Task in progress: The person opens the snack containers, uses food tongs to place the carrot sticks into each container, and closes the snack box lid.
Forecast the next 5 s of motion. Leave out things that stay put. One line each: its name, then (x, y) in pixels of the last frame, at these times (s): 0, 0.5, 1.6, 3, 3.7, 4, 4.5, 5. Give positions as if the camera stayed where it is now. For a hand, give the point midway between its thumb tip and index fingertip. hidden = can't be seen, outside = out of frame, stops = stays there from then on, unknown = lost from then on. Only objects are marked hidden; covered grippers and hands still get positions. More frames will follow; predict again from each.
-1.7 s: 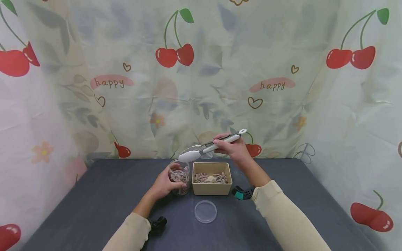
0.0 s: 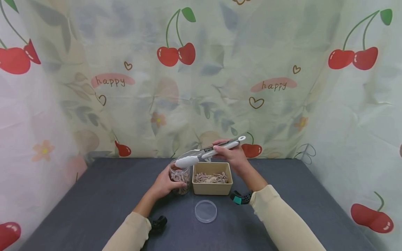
white and steel food tongs: (209, 152) (219, 150) (231, 164) (225, 168) stops
right hand: (214, 145) (223, 143) (233, 157) (224, 162) stops

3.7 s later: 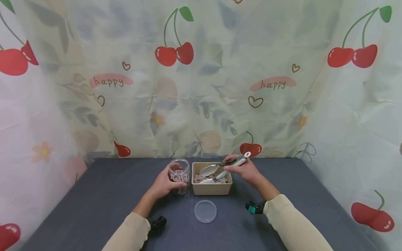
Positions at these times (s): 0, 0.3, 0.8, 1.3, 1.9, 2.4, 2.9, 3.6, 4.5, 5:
white and steel food tongs: (225, 169) (223, 168) (222, 169) (224, 169) (226, 167) (223, 169) (221, 170) (225, 166) (224, 152) (214, 148)
bunch of pale purple snack sticks: hidden hidden hidden hidden hidden hidden (202, 177) (204, 174) (200, 156) (187, 153)
right hand: (224, 163) (224, 162) (223, 164) (224, 163) (226, 162) (222, 164) (221, 164) (225, 160) (226, 147) (216, 142)

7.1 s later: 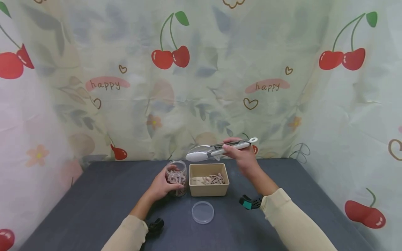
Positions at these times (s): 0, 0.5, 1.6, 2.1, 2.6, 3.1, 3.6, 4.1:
white and steel food tongs: (220, 149) (229, 151) (234, 160) (233, 159) (233, 160) (232, 161) (230, 162) (230, 164)
right hand: (223, 144) (231, 146) (234, 153) (234, 150) (233, 152) (229, 154) (228, 157) (229, 158)

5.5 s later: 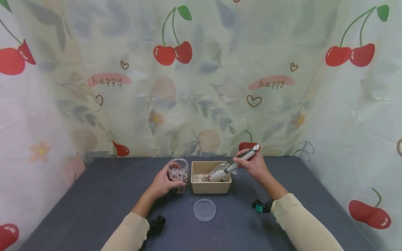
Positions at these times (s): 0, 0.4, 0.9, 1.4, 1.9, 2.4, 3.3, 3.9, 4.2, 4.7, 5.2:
white and steel food tongs: (234, 164) (234, 161) (232, 152) (224, 144) (209, 142) (200, 146) (201, 155) (202, 154) (205, 153) (204, 153) (208, 149)
bunch of pale purple snack sticks: (215, 174) (214, 170) (208, 160) (198, 152) (182, 149) (174, 152) (176, 161) (177, 171) hidden hidden hidden
right hand: (234, 156) (235, 153) (233, 145) (226, 138) (213, 136) (205, 140) (205, 148) (207, 146) (209, 145) (208, 146) (213, 143)

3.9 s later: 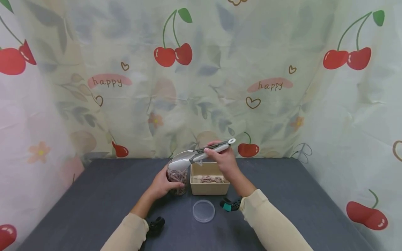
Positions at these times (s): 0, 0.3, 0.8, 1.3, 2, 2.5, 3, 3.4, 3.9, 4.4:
white and steel food tongs: (201, 155) (204, 153) (204, 153) (207, 150) (222, 151) (230, 158) (232, 166) stops
right hand: (206, 147) (209, 146) (208, 147) (213, 144) (225, 145) (234, 152) (234, 160) stops

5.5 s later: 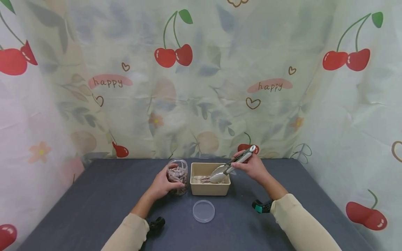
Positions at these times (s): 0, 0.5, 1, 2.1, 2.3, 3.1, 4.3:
white and steel food tongs: (232, 165) (232, 162) (226, 162) (232, 162) (232, 162) (230, 160) (220, 161)
right hand: (232, 160) (232, 157) (226, 157) (229, 157) (230, 158) (229, 155) (220, 156)

